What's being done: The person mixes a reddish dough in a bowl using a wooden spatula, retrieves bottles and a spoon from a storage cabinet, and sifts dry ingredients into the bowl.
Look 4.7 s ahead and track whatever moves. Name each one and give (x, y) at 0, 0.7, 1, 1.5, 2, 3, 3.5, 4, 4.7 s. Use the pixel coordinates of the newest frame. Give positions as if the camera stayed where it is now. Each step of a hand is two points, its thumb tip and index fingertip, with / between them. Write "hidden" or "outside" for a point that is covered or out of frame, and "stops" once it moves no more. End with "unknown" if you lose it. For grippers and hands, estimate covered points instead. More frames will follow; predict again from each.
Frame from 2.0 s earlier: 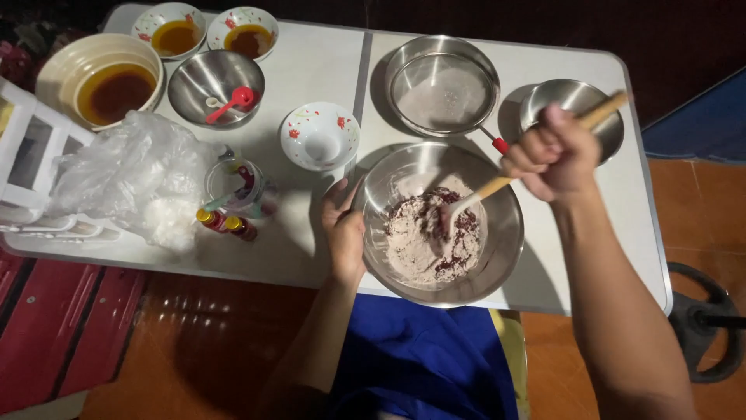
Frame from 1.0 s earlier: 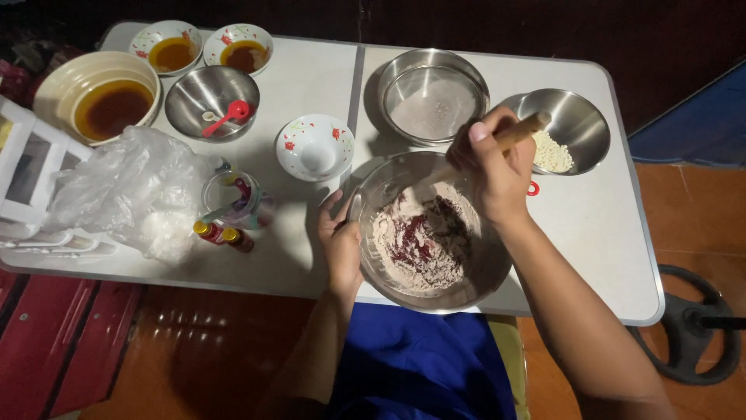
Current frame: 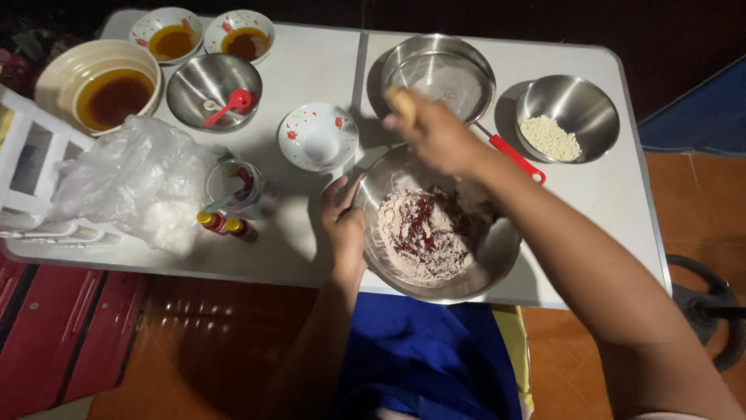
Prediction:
wooden-handled spatula: (437, 146) (509, 230) (496, 239) (526, 197) (519, 198) (496, 233) (497, 171) (446, 167) (427, 163)
right hand: (381, 127)/(386, 110) (546, 183)/(549, 188) (537, 214)/(547, 212) (579, 168)/(594, 176) (551, 156)/(559, 155) (550, 235)/(534, 227) (549, 154)/(544, 151) (485, 123)/(480, 124) (465, 95)/(467, 89)

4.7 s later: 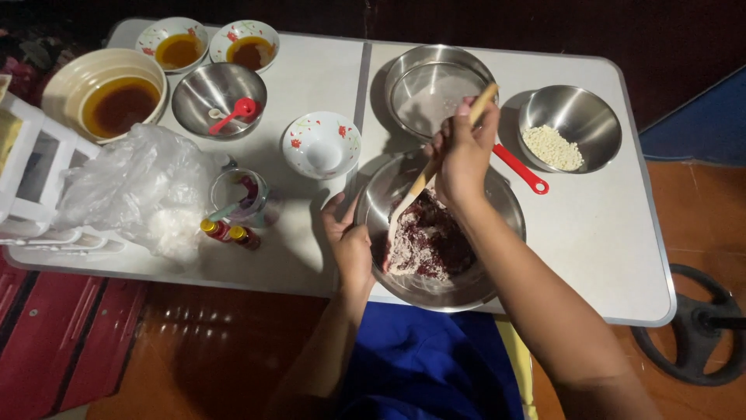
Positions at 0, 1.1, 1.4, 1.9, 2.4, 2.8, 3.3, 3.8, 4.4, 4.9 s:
wooden-handled spatula: (429, 173) (449, 275) (497, 269) (506, 227) (480, 231) (478, 215) (495, 178) (471, 173) (488, 188) (481, 215)
right hand: (467, 106)/(469, 100) (401, 301)/(408, 296) (474, 292)/(500, 296) (542, 225)/(517, 242) (480, 223)/(487, 247) (503, 180)/(501, 193) (538, 134)/(532, 166) (485, 131)/(499, 119) (513, 160)/(505, 190) (488, 194)/(487, 222)

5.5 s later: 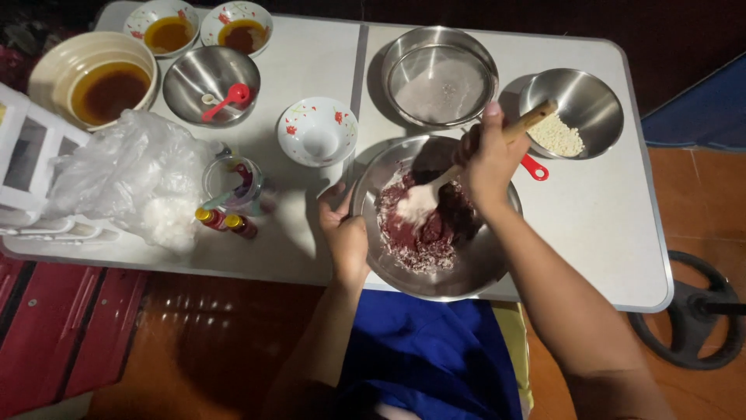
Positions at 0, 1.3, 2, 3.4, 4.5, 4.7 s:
wooden-handled spatula: (469, 163) (481, 176) (467, 155) (421, 190) (486, 262) (533, 217)
reddish dough: (424, 222) (425, 221) (424, 221) (434, 233) (433, 213) (430, 216)
right hand: (500, 104)/(488, 132) (518, 142)/(499, 177) (526, 105)/(502, 150) (396, 131)/(399, 136) (486, 342)/(455, 305) (548, 207)/(539, 213)

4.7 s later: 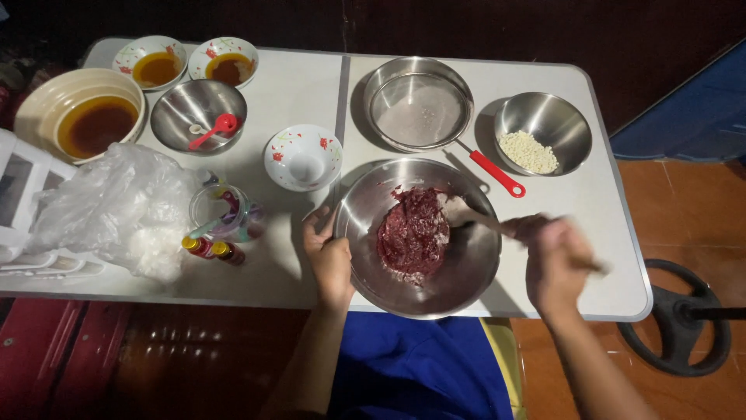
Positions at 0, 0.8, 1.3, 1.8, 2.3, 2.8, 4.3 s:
wooden-handled spatula: (511, 231) (440, 209) (505, 244) (460, 209) (489, 250) (459, 233) (453, 192)
reddish dough: (414, 233) (396, 252) (398, 251) (397, 245) (402, 250) (403, 248) (398, 253)
right hand: (524, 220)/(516, 227) (478, 166)/(481, 206) (595, 207)/(579, 250) (514, 178)/(499, 216) (538, 226)/(537, 264) (486, 184)/(483, 215) (527, 153)/(510, 177)

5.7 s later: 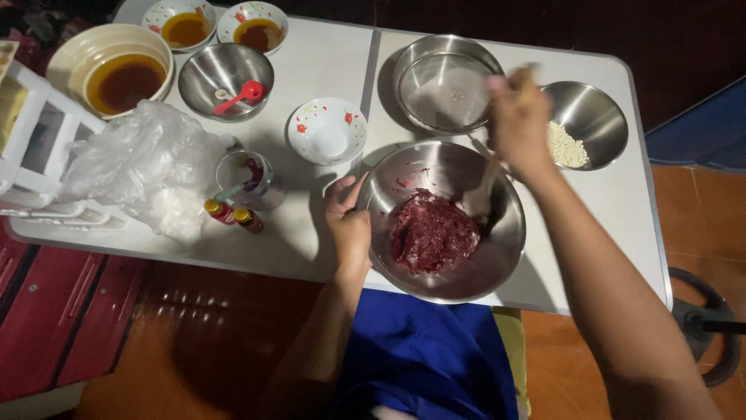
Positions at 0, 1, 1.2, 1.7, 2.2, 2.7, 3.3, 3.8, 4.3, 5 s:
wooden-handled spatula: (495, 157) (497, 191) (507, 201) (582, 207) stops
reddish dough: (434, 232) (411, 235) stops
clear plastic jar of measuring spoons: (246, 177) (246, 177) (246, 177) (242, 177) (254, 165) (415, 190) (511, 207) (512, 222) (512, 238) (523, 246)
small dark bottle with white cap: (233, 144) (233, 144) (233, 144) (233, 144) (233, 144) (233, 144) (236, 146) (180, 184) (196, 263) (243, 237)
left hand: (368, 217)/(354, 185) (362, 226)/(348, 187) (295, 248)/(277, 240) (272, 198)/(180, 157) (278, 183)/(190, 127) (386, 259)/(331, 117) (244, 160)/(231, 143) (197, 192)/(167, 166) (193, 248)/(207, 259) (261, 221)/(221, 209)
right hand: (495, 78)/(496, 90) (525, 133)/(517, 149) (541, 170)/(567, 155) (610, 294)/(693, 314) (518, 279)/(566, 277) (390, 235)/(432, 149) (471, 248)/(524, 170) (472, 261)/(526, 182) (475, 280)/(530, 202) (488, 283)/(542, 201)

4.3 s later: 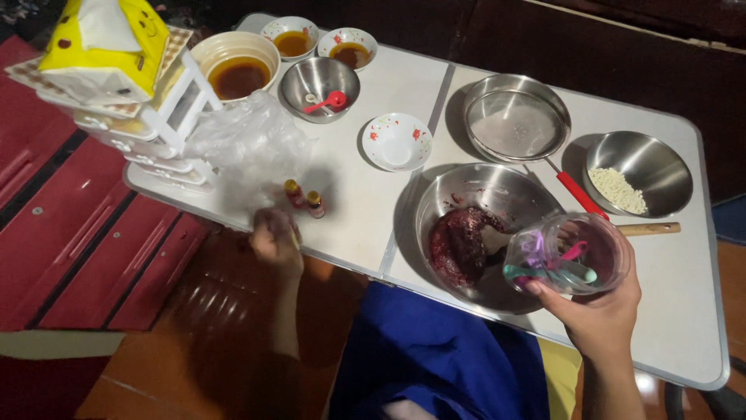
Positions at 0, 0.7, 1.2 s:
clear plastic jar of measuring spoons: (568, 254) (579, 263) (605, 201)
small dark bottle with white cap: (275, 228) (308, 220) (394, 185)
small red bottle with yellow cap: (316, 204) (320, 210) (418, 166)
left hand: (277, 213)/(285, 226) (326, 209)/(297, 191) (433, 175)/(418, 168)
right hand: (529, 283)/(593, 219) (541, 289)/(605, 220) (572, 234)/(636, 156)

